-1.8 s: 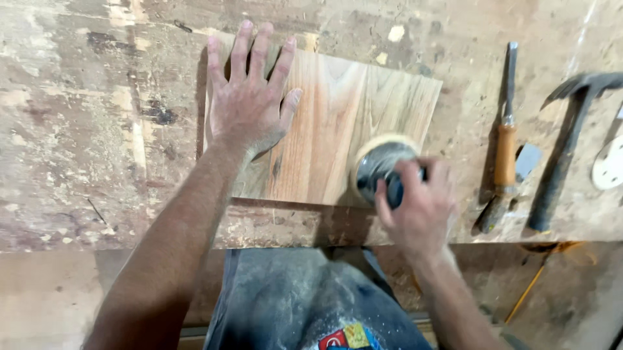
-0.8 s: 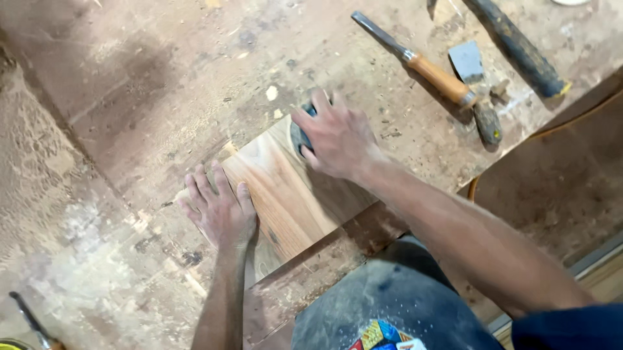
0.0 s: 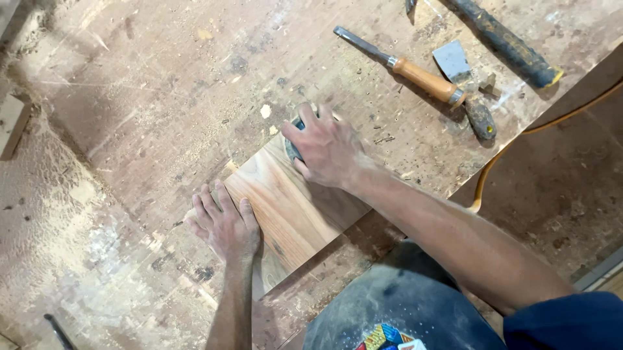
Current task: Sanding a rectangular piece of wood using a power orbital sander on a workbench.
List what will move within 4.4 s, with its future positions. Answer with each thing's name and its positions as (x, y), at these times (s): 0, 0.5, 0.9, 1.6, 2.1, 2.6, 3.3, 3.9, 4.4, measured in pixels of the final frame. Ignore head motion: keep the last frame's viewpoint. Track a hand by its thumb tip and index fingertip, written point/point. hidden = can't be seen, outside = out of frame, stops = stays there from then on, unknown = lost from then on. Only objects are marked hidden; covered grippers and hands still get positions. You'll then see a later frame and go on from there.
orbital sander: (309, 139) (326, 177) (324, 172) (319, 154) (309, 147) (344, 197) (350, 199) (324, 164) (309, 140)
right hand: (302, 160)/(295, 136) (313, 195)/(309, 175) (314, 192)/(308, 171) (312, 171)/(307, 152) (304, 162)/(300, 143) (337, 208)/(336, 196) (346, 205)/(347, 192) (324, 177)/(321, 161) (305, 150)/(306, 129)

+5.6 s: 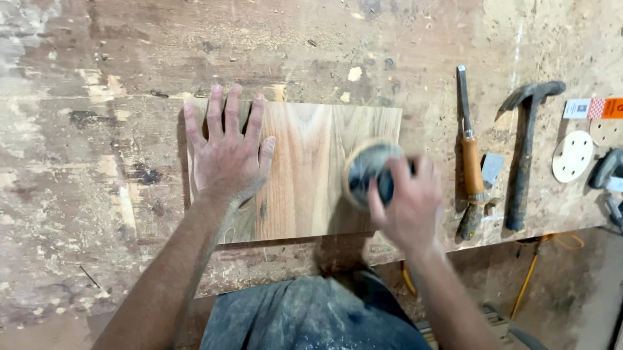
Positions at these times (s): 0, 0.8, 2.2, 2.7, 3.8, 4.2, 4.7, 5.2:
orbital sander: (378, 176) (375, 158) (365, 104) (349, 210) (352, 113) (351, 204) (345, 100) (342, 191)
left hand: (271, 140)/(258, 96) (269, 137)/(258, 96) (267, 136)/(255, 96) (246, 132)/(230, 92) (228, 123)/(217, 90) stops
right hand: (372, 180)/(386, 167) (369, 167)/(383, 153) (355, 115)/(372, 95) (337, 213)/(347, 203) (347, 122)/(363, 104) (343, 211)/(354, 198) (337, 113)/(355, 89) (335, 201)/(345, 189)

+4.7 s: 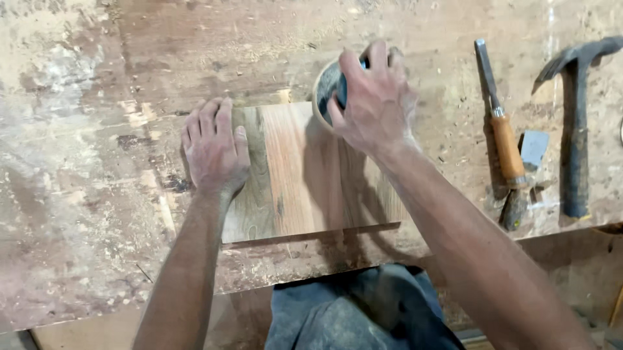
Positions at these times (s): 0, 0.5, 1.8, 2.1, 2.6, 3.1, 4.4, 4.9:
orbital sander: (346, 93) (354, 184) (322, 142) (321, 165) (321, 161) (312, 94) (317, 181) (324, 164)
left hand: (242, 129)/(229, 100) (245, 128)/(231, 100) (216, 137)/(202, 108) (215, 144)/(203, 118) (216, 150)/(209, 128) (213, 153)/(212, 133) stops
right hand: (340, 107)/(353, 81) (348, 194)/(356, 182) (312, 159)/(320, 138) (311, 175)/(316, 158) (314, 175)/(321, 158) (302, 113)/(314, 88) (302, 192)/(311, 174) (316, 180)/(321, 162)

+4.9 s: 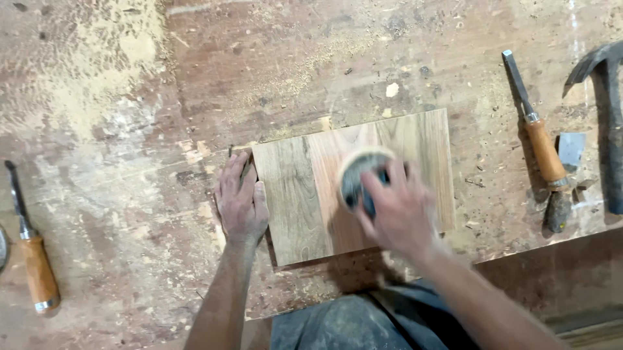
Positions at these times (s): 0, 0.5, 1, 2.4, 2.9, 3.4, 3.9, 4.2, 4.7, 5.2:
orbital sander: (370, 183) (385, 134) (405, 231) (419, 161) (381, 156) (344, 231) (319, 152) (333, 222) (317, 180) (301, 154)
right hand: (363, 199)/(368, 182) (376, 145)/(387, 126) (393, 238)/(403, 221) (417, 172)/(426, 154) (375, 165)/(384, 145) (339, 238)/(341, 225) (320, 161)/(325, 144) (330, 228)/(335, 215) (315, 186)/(320, 170) (301, 162)/(306, 145)

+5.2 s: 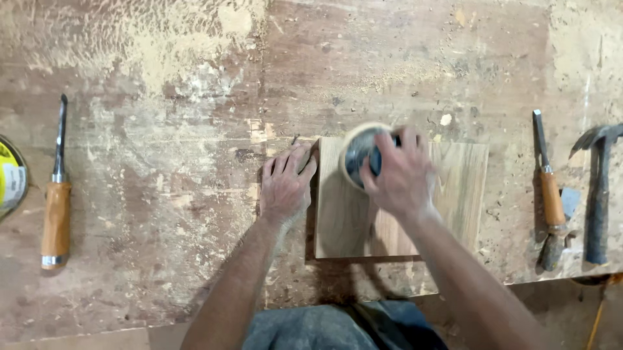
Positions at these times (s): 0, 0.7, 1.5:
orbital sander: (372, 157) (352, 181) (351, 158)
left hand: (303, 172)/(314, 158) (304, 151)/(320, 133) (300, 152)/(321, 137)
right hand: (370, 164)/(379, 150) (349, 191)/(357, 179) (346, 173)/(352, 160)

